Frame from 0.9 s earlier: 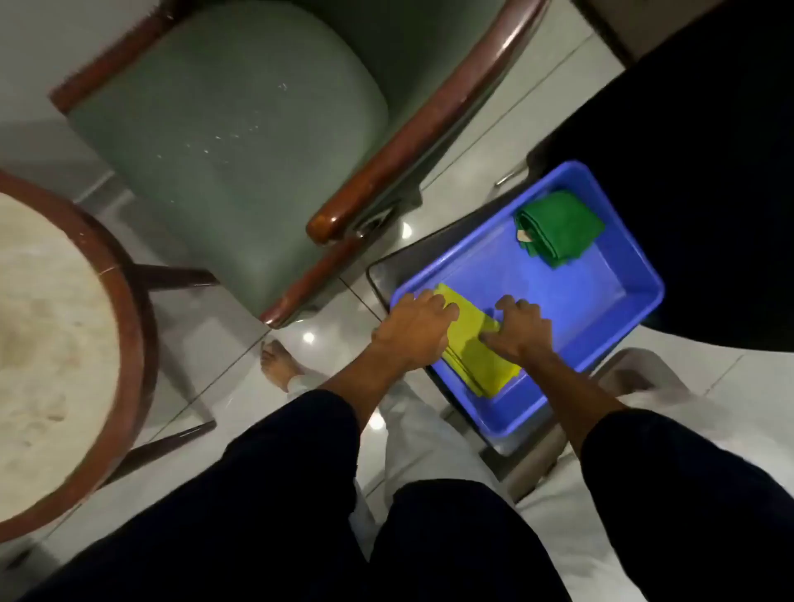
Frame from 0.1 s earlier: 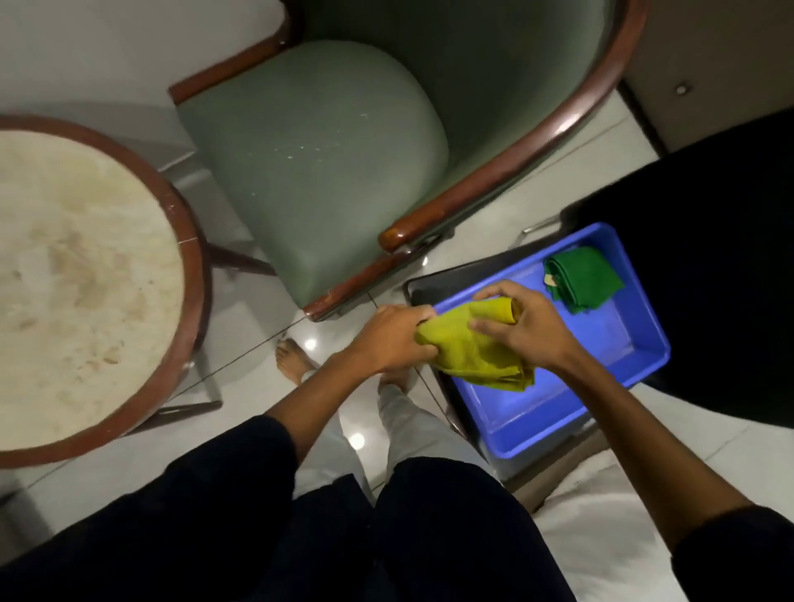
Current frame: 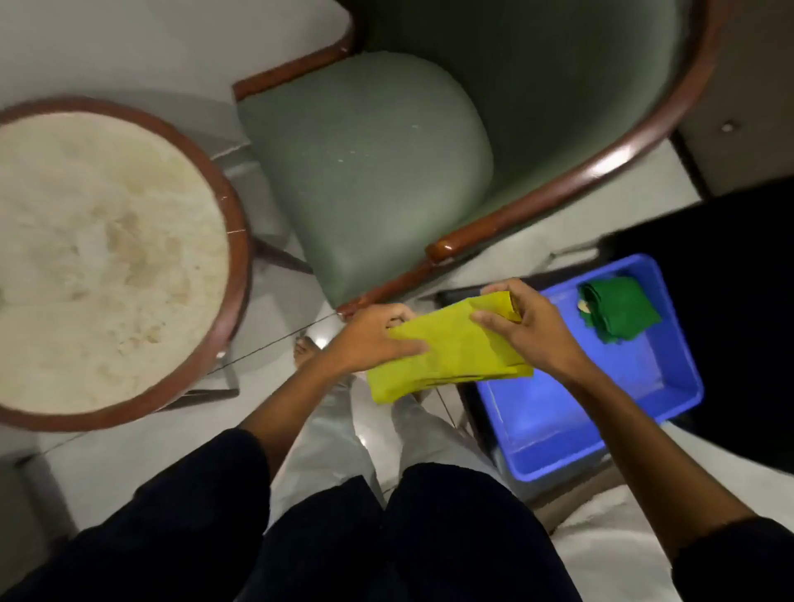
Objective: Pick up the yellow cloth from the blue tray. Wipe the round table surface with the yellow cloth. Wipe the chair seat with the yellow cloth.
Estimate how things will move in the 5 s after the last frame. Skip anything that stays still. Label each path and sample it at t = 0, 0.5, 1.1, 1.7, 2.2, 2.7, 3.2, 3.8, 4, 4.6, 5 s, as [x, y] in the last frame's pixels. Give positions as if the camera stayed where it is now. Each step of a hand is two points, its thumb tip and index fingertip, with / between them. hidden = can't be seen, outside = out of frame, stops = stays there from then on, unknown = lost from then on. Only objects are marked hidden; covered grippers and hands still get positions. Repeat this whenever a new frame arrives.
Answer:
yellow cloth: [449, 348] [209, 264] [160, 161] [206, 195] [304, 149] [377, 154] [309, 148] [269, 99] [262, 137] [384, 239] [310, 213]
left hand: [425, 349]/[417, 333] [173, 289]/[172, 274] [95, 253]/[73, 243] [91, 248]/[72, 240] [213, 150]/[207, 135] [251, 148]/[235, 119] [245, 141]/[233, 117] [234, 130]/[218, 108] [232, 128]/[215, 104] [241, 137]/[232, 117] [266, 157]/[264, 147]
right hand: [471, 316]/[479, 297] [228, 224]/[232, 202] [133, 164]/[157, 131] [189, 205]/[187, 172] [313, 123]/[320, 118] [356, 153]/[377, 132] [293, 158]/[293, 127] [254, 107]/[246, 77] [238, 166]/[228, 136] [364, 241]/[388, 228] [282, 243]/[274, 224]

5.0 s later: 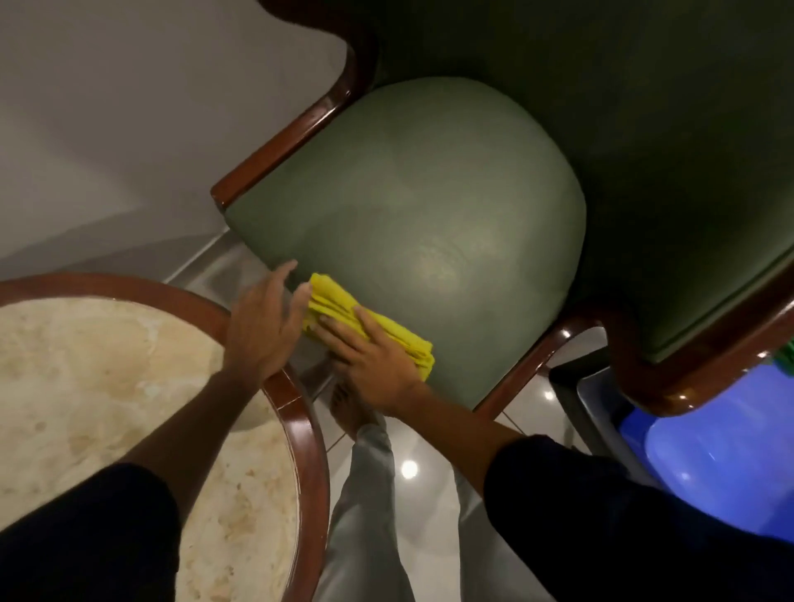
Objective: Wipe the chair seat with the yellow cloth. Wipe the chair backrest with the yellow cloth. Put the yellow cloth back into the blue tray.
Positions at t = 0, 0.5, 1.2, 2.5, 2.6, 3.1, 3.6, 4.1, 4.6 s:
yellow cloth: [370, 325] [379, 350] outside outside outside outside outside outside [752, 328]
left hand: [305, 285]/[290, 264] [337, 340]/[320, 319] outside outside outside outside outside outside outside/[721, 319]
right hand: [350, 380]/[329, 356] [422, 355]/[431, 352] outside outside outside outside outside outside [791, 274]/[762, 249]

